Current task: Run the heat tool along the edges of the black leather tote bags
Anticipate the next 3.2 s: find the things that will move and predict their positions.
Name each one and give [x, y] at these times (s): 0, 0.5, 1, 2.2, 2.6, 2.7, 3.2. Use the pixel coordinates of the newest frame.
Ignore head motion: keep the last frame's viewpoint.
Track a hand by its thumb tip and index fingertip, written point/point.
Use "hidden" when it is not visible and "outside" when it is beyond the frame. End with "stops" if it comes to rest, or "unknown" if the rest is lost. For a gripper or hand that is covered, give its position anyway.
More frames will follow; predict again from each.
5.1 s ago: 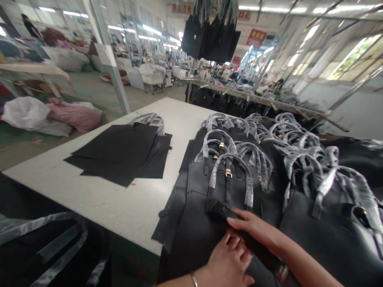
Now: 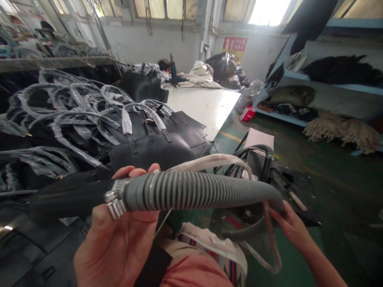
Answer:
black heat tool with gray hose: [75, 201] outside [56, 236] outside outside outside [33, 246]
left hand: [104, 196]/[127, 176] [63, 230]/[64, 210] [88, 268]/[90, 252] unknown

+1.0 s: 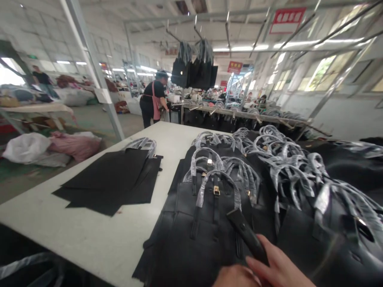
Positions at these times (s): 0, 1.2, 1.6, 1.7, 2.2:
black heat tool with gray hose: [248, 237] [194, 229] [195, 231] [195, 232] [270, 250]
right hand: [251, 261]/[247, 238] [184, 229]/[186, 228] [186, 235]/[187, 235] [186, 234]/[187, 234] [245, 237]/[244, 221]

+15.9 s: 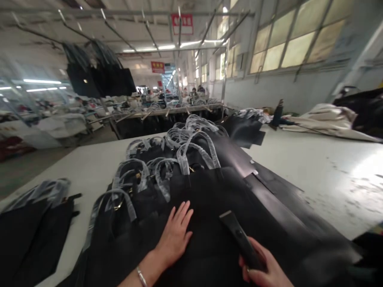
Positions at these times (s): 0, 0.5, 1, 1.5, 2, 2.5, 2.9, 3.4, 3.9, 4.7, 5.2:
black heat tool with gray hose: [241, 242] [240, 245] [246, 255] outside outside outside outside outside outside outside outside
black leather tote with wrapped handles: [215, 215] [210, 221] [213, 229] [165, 273] [169, 268] [166, 275] [169, 263] [164, 274] [165, 271] stops
left hand: [188, 229]/[195, 210] [180, 203]/[172, 195] [176, 207]/[174, 209] [114, 263]/[108, 264] [215, 278]/[223, 277] [241, 282]/[242, 284] [247, 280]/[243, 284] [234, 283]/[235, 273] outside/[233, 272] [225, 281]/[228, 263] [225, 281]/[227, 262]
right hand: [250, 273]/[238, 238] [250, 273]/[239, 252] [247, 273]/[242, 254] outside/[287, 262] outside outside outside outside outside outside outside/[271, 276]

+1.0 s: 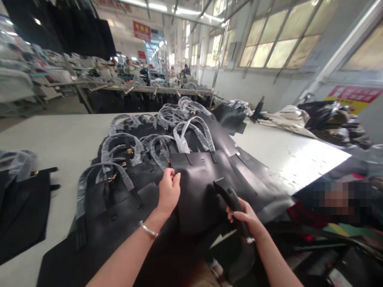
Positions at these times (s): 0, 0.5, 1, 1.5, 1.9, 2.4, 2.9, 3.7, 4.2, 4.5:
black heat tool with gray hose: [232, 203] [264, 222] [254, 251] [271, 255] [269, 255] [268, 260] [261, 256] [253, 244] [258, 233] [248, 247]
black leather tote with wrapped handles: [206, 191] [165, 226] [168, 223] [164, 230] [166, 221] [163, 229] [162, 228] [162, 229] [163, 228] [166, 226]
left hand: [178, 173]/[176, 175] [119, 222]/[110, 224] [210, 220]/[216, 219] [225, 222]/[226, 224] [229, 222]/[226, 224] [221, 224]/[222, 218] [219, 227]/[220, 217] [214, 224]/[217, 212] [215, 224]/[217, 211] [212, 221]/[215, 210]
right hand: [233, 213]/[228, 204] [260, 222]/[257, 205] [256, 264]/[248, 234] [272, 261]/[265, 237] [271, 265]/[262, 237] [266, 265]/[255, 238] [257, 256]/[246, 235] [243, 235]/[238, 226] [249, 225]/[247, 214] [246, 249]/[240, 233]

